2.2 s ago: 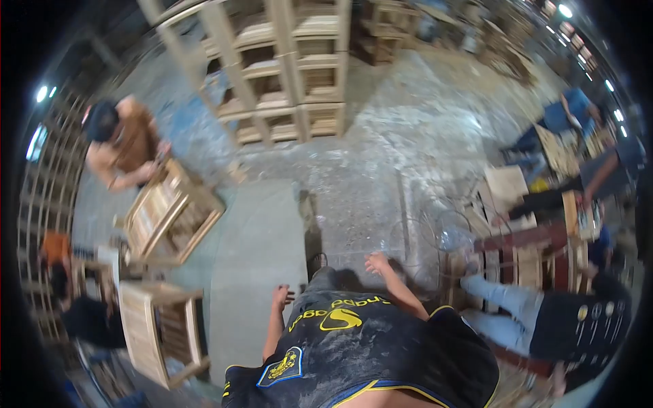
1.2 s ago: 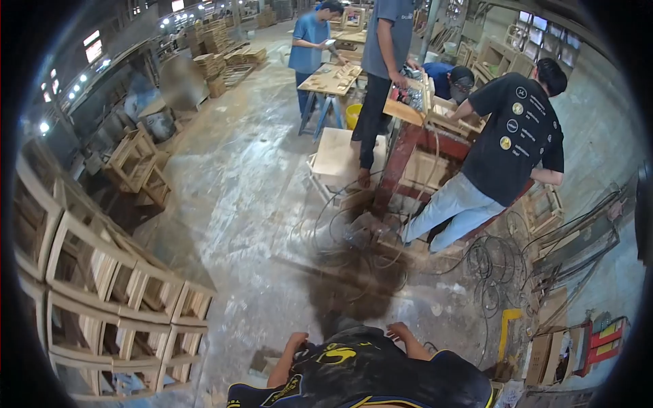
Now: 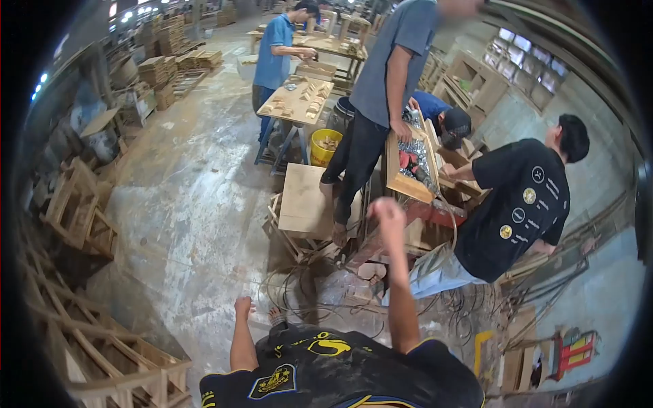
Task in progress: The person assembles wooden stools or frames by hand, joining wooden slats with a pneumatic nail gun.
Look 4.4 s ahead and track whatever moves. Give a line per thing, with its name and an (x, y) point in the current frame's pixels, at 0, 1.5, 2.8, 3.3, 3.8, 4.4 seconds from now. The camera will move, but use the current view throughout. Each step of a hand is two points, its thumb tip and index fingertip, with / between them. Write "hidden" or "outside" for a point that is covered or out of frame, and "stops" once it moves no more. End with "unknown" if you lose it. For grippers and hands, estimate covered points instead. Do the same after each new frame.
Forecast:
left hand: (249, 298)/(251, 301) (286, 277)/(286, 282) (385, 302)/(377, 297) (389, 295)/(390, 294) (390, 281)/(377, 285) (366, 287)/(358, 290)
right hand: (381, 203)/(377, 208) (334, 297)/(328, 297) (411, 309)/(406, 307) (411, 301)/(409, 302) (394, 289)/(392, 294) (378, 287)/(377, 289)

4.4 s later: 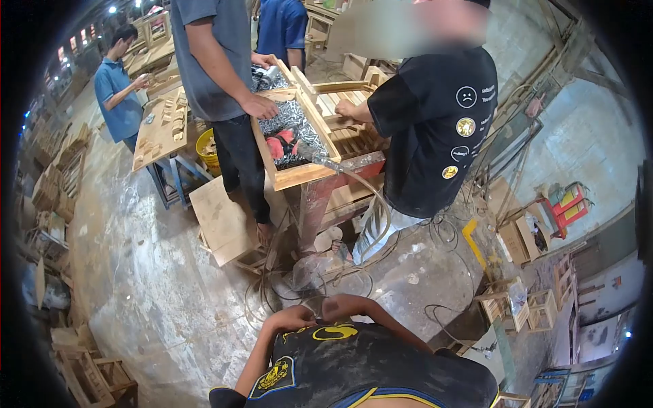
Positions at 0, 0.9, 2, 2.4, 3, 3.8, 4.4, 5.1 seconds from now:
left hand: (315, 324)/(311, 325) (294, 333)/(297, 335) (256, 343)/(254, 342) (253, 346)/(254, 349) (257, 349)/(256, 352) (260, 349)/(260, 352) stops
right hand: (326, 319)/(328, 317) (301, 330)/(302, 326) (306, 310)/(310, 312) (334, 331)/(336, 327) (336, 346)/(338, 343) (348, 372)/(343, 369) (349, 371)/(348, 367) (350, 390)/(365, 368)

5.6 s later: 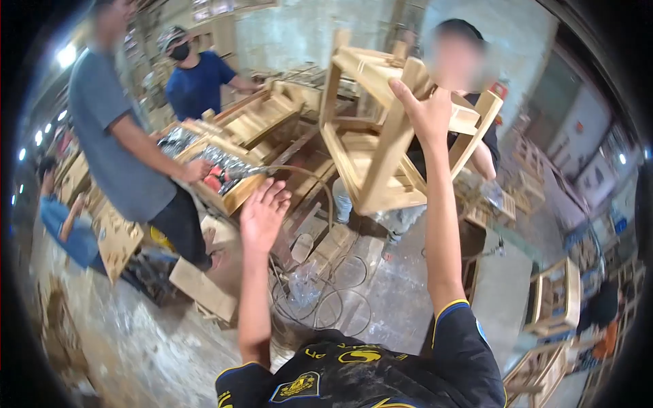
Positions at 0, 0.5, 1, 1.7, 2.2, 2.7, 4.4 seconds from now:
slatted wooden stool: (393, 133) (437, 170) (407, 226) (386, 255) (462, 257) (512, 286) (515, 294)
left hand: (253, 192)/(271, 181) (440, 201)/(438, 190) (400, 324)/(397, 324) (380, 315)/(376, 316) (442, 287)/(437, 287) (486, 282)/(482, 285) (404, 240)/(399, 247)
right hand: (394, 82)/(446, 65) (525, 211)/(538, 202) (543, 267)/(548, 250) (539, 266)/(534, 260) (568, 287)/(566, 287) (574, 300)/(566, 294) (523, 326)/(515, 325)

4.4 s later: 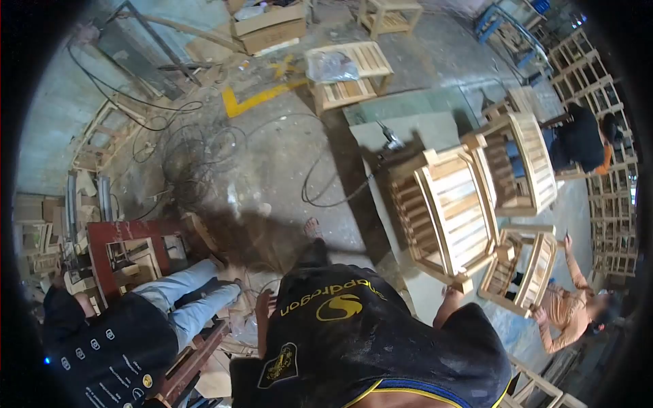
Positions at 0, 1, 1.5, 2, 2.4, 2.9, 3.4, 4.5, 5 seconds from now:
silver pneumatic gun with hose: (390, 139) (390, 139) (392, 139) (392, 131) (393, 100) (341, 96) (331, 123) (330, 248) (377, 290)
left hand: (268, 287)/(272, 289) (304, 81)/(306, 83) (336, 66)/(340, 64) (326, 72)/(330, 70) (321, 67)/(322, 68) (318, 57)/(320, 60) (333, 67)/(329, 72) (347, 255)/(340, 244) (401, 272)/(396, 275)
right hand: (463, 279)/(454, 275) (382, 136)/(380, 139) (385, 137)/(392, 145) (386, 130)/(384, 134) (379, 95)/(382, 102) (330, 94)/(334, 95) (319, 119)/(322, 120) (314, 241)/(322, 246) (368, 291)/(381, 292)

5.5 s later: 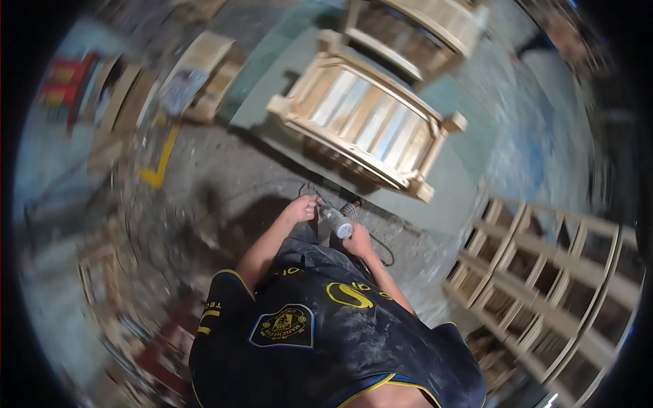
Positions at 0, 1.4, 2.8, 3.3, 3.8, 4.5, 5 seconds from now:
silver pneumatic gun with hose: (338, 222) (309, 146) (351, 173) (356, 171) (356, 170) (345, 166) (363, 188)
left hand: (315, 194)/(319, 200) (289, 156)/(295, 154) (342, 166)/(345, 165) (338, 158)/(340, 157) (338, 157)/(341, 156) (337, 175)/(340, 175) (351, 175)/(355, 177)
right hand: (344, 235)/(341, 222) (304, 149)/(305, 147) (352, 184)/(352, 180) (358, 183)/(361, 183) (356, 179)/(359, 175) (345, 176)/(345, 177) (364, 199)/(361, 194)

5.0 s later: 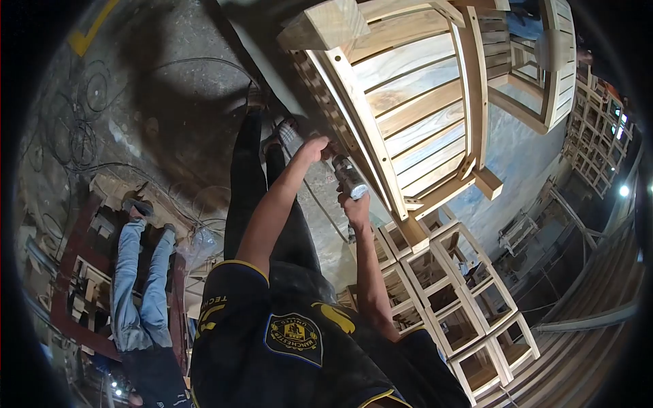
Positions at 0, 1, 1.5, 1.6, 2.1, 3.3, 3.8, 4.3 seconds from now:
slatted wooden stool: (398, 107) (398, 107) (398, 107) (398, 107) (451, 122) (430, 121) (407, 89) (408, 99)
silver pneumatic gun with hose: (349, 180) (359, 182) (334, 180) (331, 177) (338, 186) (442, 223) (494, 112) (474, 218)
left hand: (333, 135)/(337, 141) (360, 138)/(365, 143) (296, 150)/(299, 152) (262, 135)/(268, 136) (539, 72)/(517, 56) (463, 77)/(440, 41) (358, 117)/(319, 116) (246, 65)/(242, 78)
right hand: (343, 195)/(342, 186) (349, 178)/(352, 177) (351, 156)/(348, 158) (354, 151)/(350, 152) (334, 170)/(333, 171) (438, 214)/(440, 206) (479, 119)/(476, 117) (462, 225)/(461, 220)

